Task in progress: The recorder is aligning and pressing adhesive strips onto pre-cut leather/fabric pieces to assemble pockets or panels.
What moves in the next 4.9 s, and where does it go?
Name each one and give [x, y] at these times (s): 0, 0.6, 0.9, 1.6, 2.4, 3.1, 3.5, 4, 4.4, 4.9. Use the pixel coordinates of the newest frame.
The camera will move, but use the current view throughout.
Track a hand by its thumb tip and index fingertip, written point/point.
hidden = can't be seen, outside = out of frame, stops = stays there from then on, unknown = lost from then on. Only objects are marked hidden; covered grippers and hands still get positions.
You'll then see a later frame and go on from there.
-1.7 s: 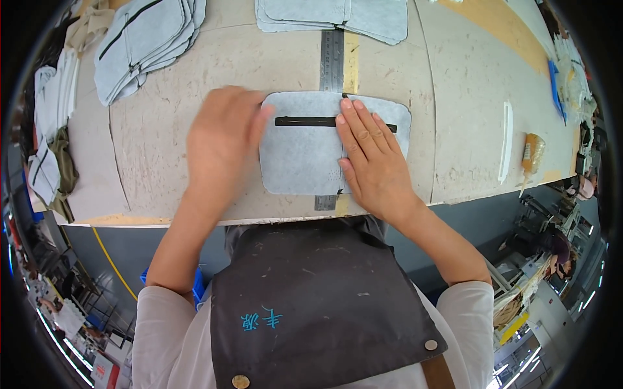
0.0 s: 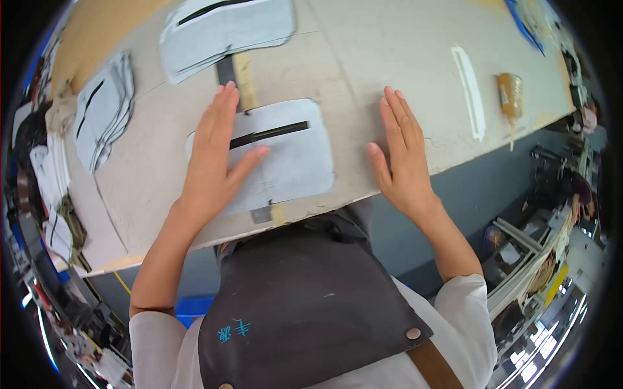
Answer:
white slotted adhesive strip: [470, 91] [464, 89] [461, 89] [470, 78] [269, 112] [258, 131] [262, 125] stops
left hand: [278, 162]/[256, 99] [460, 138]/[462, 129] [458, 144]/[462, 129] [467, 106]/[467, 101] [187, 126]/[190, 120] [204, 147]/[199, 152] [206, 141]/[200, 145] [208, 143]/[201, 149] stops
right hand: [366, 144]/[380, 101] [489, 149]/[474, 138] [486, 148]/[470, 137] [493, 137]/[481, 122] [335, 101]/[333, 99] [324, 106]/[328, 106] [329, 101]/[332, 104] stops

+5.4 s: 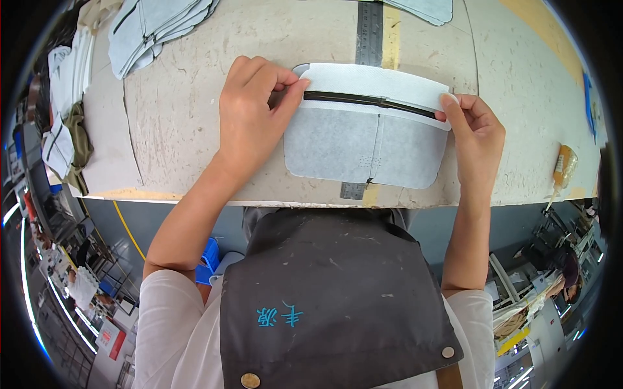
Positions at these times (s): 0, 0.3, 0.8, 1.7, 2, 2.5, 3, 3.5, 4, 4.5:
left hand: [299, 82]/[290, 88] [302, 85]/[293, 86] [290, 84]/[281, 83] [290, 82]/[282, 82] [290, 84]/[281, 83] [284, 77]/[276, 77] [280, 113]/[291, 99] [353, 121]/[363, 108] [386, 125]/[393, 115] [384, 129]/[393, 118]
right hand: [445, 97]/[444, 101] [448, 101]/[449, 105] [437, 103]/[443, 107] [436, 103]/[443, 104] [450, 132]/[442, 112] [439, 150]/[434, 121] [444, 149]/[441, 123] [435, 145]/[433, 124] [430, 153]/[425, 123] [428, 154]/[422, 126]

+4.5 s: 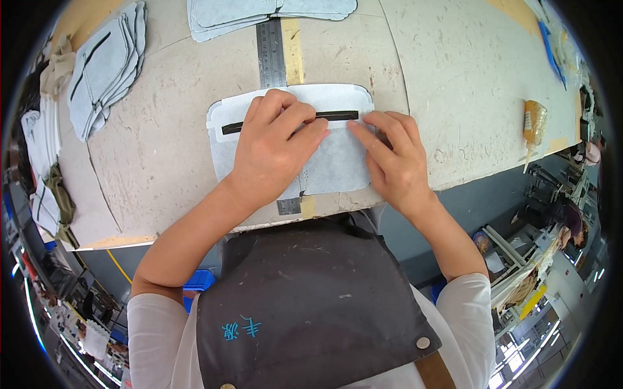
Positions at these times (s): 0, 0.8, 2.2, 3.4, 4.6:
left hand: [317, 138]/[320, 125] [244, 142]/[238, 135] [245, 148]/[247, 128] [264, 115]/[267, 94] [305, 91]/[285, 91]
right hand: [372, 151]/[355, 125] [348, 157]/[325, 133] [331, 159]/[311, 131] [371, 132]/[373, 103] [344, 89]/[343, 77]

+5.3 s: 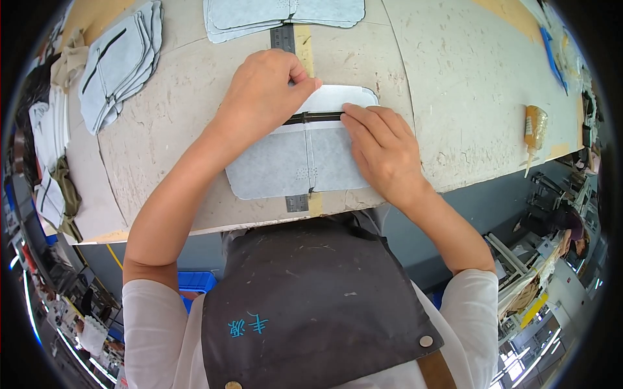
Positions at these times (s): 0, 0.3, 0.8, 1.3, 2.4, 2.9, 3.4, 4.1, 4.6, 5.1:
grey-backed black pocket panel: [307, 142] [307, 142] [307, 142] [307, 142] [307, 142] [307, 142] [307, 142] [275, 155] [232, 142] [239, 145]
white slotted adhesive strip: [307, 106] [306, 106] [304, 106] [302, 106] [304, 108] [304, 108] [304, 108] [247, 121] hidden hidden
left hand: [316, 84]/[289, 86] [298, 87]/[285, 80] [280, 91]/[266, 88] [280, 93]/[267, 88] [241, 179]/[242, 125] [233, 176]/[239, 139] [230, 142]/[231, 126] [230, 136]/[223, 143] [221, 172]/[205, 135] [241, 178]/[214, 127]
right hand: [357, 139]/[348, 119] [351, 135]/[337, 110] [325, 142]/[300, 122] [325, 139]/[301, 121] [361, 156]/[355, 109] [391, 154]/[377, 123] [388, 147]/[378, 121] [262, 198]/[261, 137] [277, 120]/[270, 68] [262, 164]/[245, 115]

